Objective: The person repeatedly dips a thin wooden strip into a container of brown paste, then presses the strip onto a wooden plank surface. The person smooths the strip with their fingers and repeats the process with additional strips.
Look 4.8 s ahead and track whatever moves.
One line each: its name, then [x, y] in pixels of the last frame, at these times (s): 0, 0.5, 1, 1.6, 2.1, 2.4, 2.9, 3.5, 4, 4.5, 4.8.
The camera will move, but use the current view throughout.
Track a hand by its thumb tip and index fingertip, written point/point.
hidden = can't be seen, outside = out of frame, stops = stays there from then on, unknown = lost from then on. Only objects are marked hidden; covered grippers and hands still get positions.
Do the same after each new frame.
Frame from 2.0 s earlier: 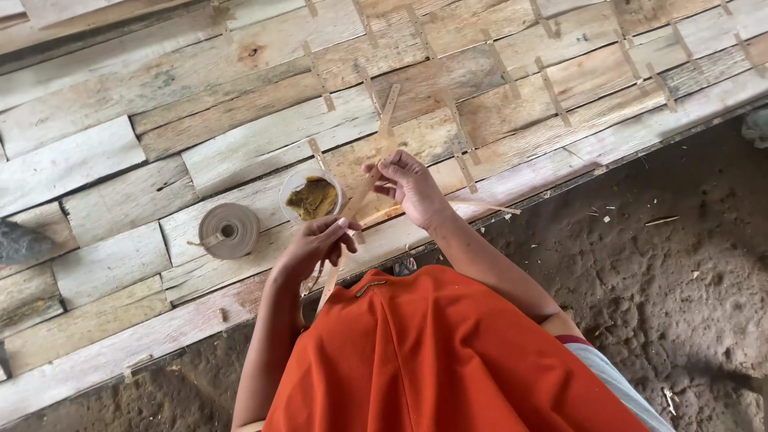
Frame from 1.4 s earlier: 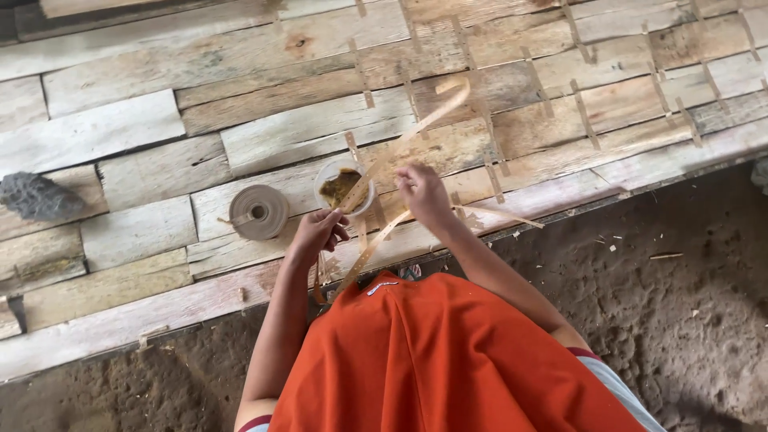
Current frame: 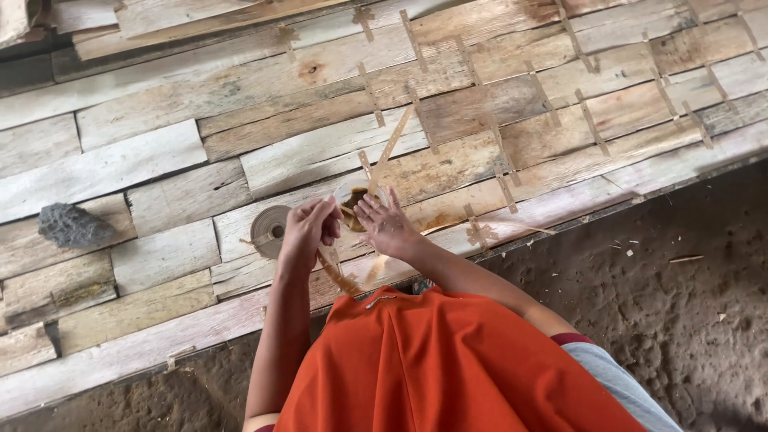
long perforated brown tape strip: [374, 178] [305, 211] [299, 220] [292, 242] [294, 255] [292, 257] [362, 212] [387, 297] [231, 300] [212, 304] [273, 279]
roll of brown paper tape: [274, 230] [274, 230] [274, 230] [274, 230] [274, 230] [274, 230] [274, 230] [275, 235] [283, 229] [94, 286] [96, 299]
left hand: [332, 199]/[340, 217] [212, 216]/[248, 241] [218, 261]/[257, 286] [251, 257]/[283, 274] [241, 261]/[269, 270] [245, 274]/[268, 267] [305, 278]/[310, 266] [262, 243]/[243, 231] [273, 231]/[258, 222] [84, 295]/[66, 295] [89, 304]/[59, 301]
right hand: [363, 239]/[356, 209] [369, 239]/[358, 209] [377, 231]/[356, 209] [347, 241]/[356, 218] [350, 243]/[355, 231] [367, 215]/[366, 207] [451, 139]/[441, 115] [466, 157]/[478, 128] [218, 242]/[208, 219] [186, 244]/[173, 224] [204, 257]/[193, 250]

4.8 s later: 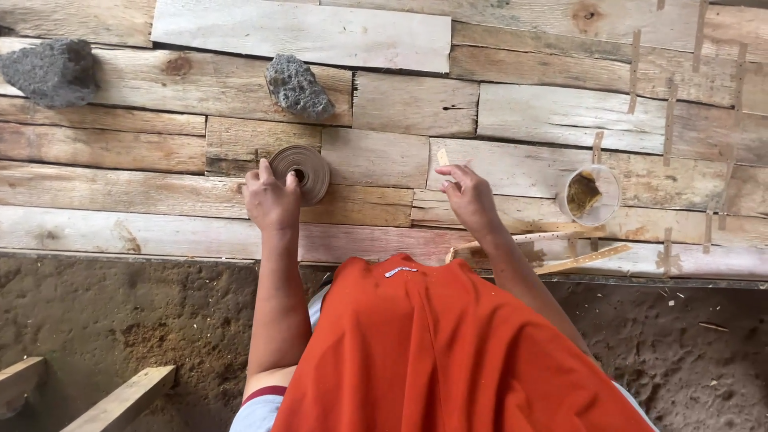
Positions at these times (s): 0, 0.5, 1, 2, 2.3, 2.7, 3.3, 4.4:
long perforated brown tape strip: [528, 238] [528, 235] [531, 225] [546, 223] [582, 227] [557, 239] [614, 248] [559, 232]
clear plastic cup of brown paste: [589, 194] [589, 194] [589, 194] [589, 194] [589, 194] [589, 194] [575, 182] [565, 173]
left hand: [292, 178]/[264, 163] [409, 198]/[414, 189] [413, 211]/[412, 208] [460, 188]/[459, 193] [507, 188]/[506, 186] [561, 199]/[566, 197] [585, 201]/[589, 196] [452, 153]/[452, 148]
right hand: [445, 183]/[437, 171] [449, 197]/[437, 180] [446, 218]/[444, 209] [468, 207]/[460, 205] [502, 221]/[503, 217] [539, 220]/[555, 218] [589, 193]/[592, 183] [476, 230]/[468, 237]

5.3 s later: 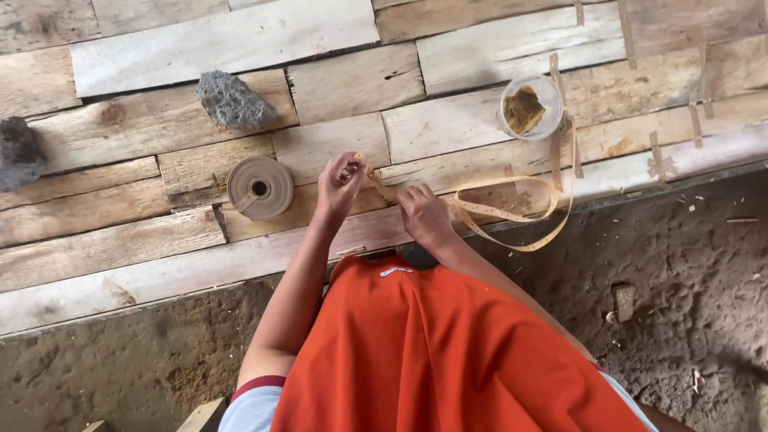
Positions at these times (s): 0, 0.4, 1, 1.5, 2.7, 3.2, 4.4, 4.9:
left hand: [368, 167]/[366, 161] [368, 166]/[363, 157] [365, 159]/[359, 158] [368, 142]/[367, 137] [381, 202]/[386, 172] [378, 202]/[385, 172] [381, 196]/[391, 168] [383, 168]/[382, 154]
right hand: [402, 206]/[401, 205] [401, 200]/[398, 199] [397, 199]/[394, 194] [401, 203]/[398, 205] [396, 204]/[398, 198] [398, 200]/[396, 197] [391, 191]/[396, 174] [397, 187]/[398, 181]

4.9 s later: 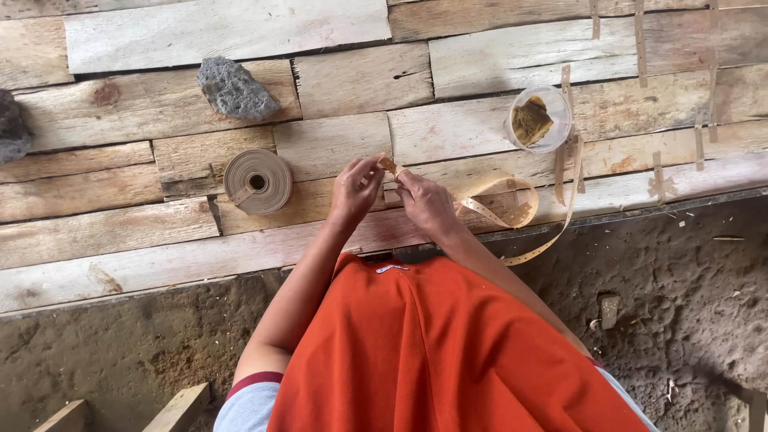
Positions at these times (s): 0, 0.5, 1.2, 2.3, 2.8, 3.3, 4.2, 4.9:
long perforated brown tape strip: [490, 214] [490, 219] [511, 224] [503, 221] [498, 222] [496, 223] [491, 239] [476, 238]
left hand: [384, 171]/[384, 157] [388, 152]/[388, 150] [418, 250]/[421, 246] [409, 244]/[408, 243] [399, 239]/[400, 240] [395, 238]/[393, 241] [380, 195]/[380, 195] [371, 155]/[368, 151]
right hand: [397, 191]/[399, 185] [402, 192]/[394, 188] [420, 217]/[405, 196] [479, 172]/[477, 182] [473, 174]/[466, 185] [474, 172]/[466, 179] [414, 237]/[411, 181] [401, 240]/[404, 204]

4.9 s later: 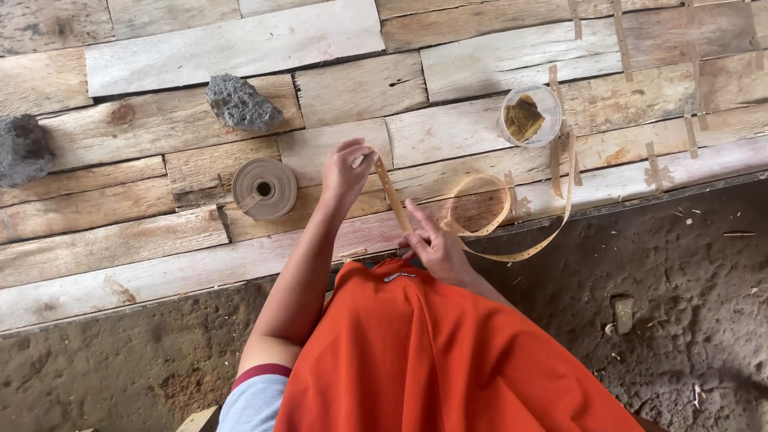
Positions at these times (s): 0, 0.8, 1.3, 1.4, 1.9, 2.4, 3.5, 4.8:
left hand: [374, 156]/[371, 153] [378, 169]/[379, 165] [374, 166]/[359, 129] [378, 168]/[351, 120] [384, 175]/[386, 162] [385, 182]/[384, 162] [389, 202]/[383, 163] [397, 227]/[389, 177]
right hand: [407, 235]/[407, 200] [392, 244]/[392, 210] [393, 243]/[393, 210] [391, 243]/[390, 209] [393, 242]/[393, 206] [394, 241]/[396, 204] [389, 241]/[399, 202] [401, 235]/[405, 192]

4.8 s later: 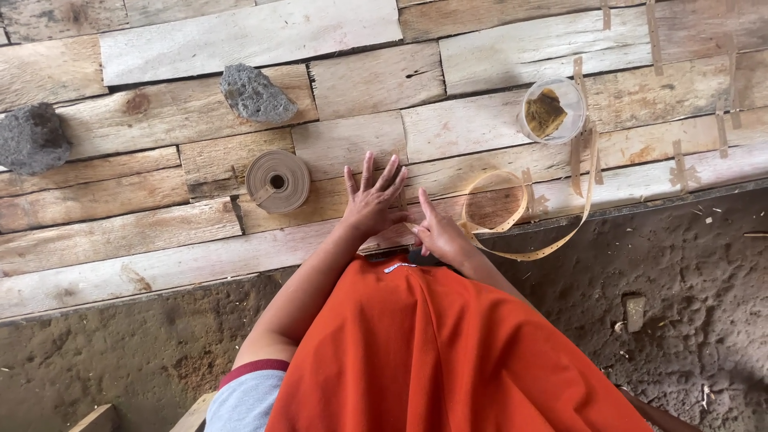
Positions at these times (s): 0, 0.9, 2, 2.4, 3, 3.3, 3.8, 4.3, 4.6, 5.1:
long perforated brown tape strip: [490, 230] [503, 226] [522, 197] [556, 236] [558, 236] [558, 235] [564, 235] [568, 224] [573, 225] [564, 234]
left hand: [412, 223]/[405, 171] [407, 220]/[404, 171] [439, 153]/[436, 124] [412, 116]/[399, 79] [391, 111]/[377, 79] [436, 157]/[428, 124] [383, 115]/[368, 81] [431, 107]/[422, 77] [416, 118]/[411, 80] [462, 180]/[452, 155]
right hand: [416, 231]/[421, 187] [438, 206]/[403, 188] [464, 182]/[475, 142] [461, 178]/[467, 142] [462, 179]/[468, 140] [463, 176]/[469, 135] [469, 175]/[476, 134] [472, 173]/[480, 133] [477, 166]/[485, 125] [478, 157]/[506, 110]

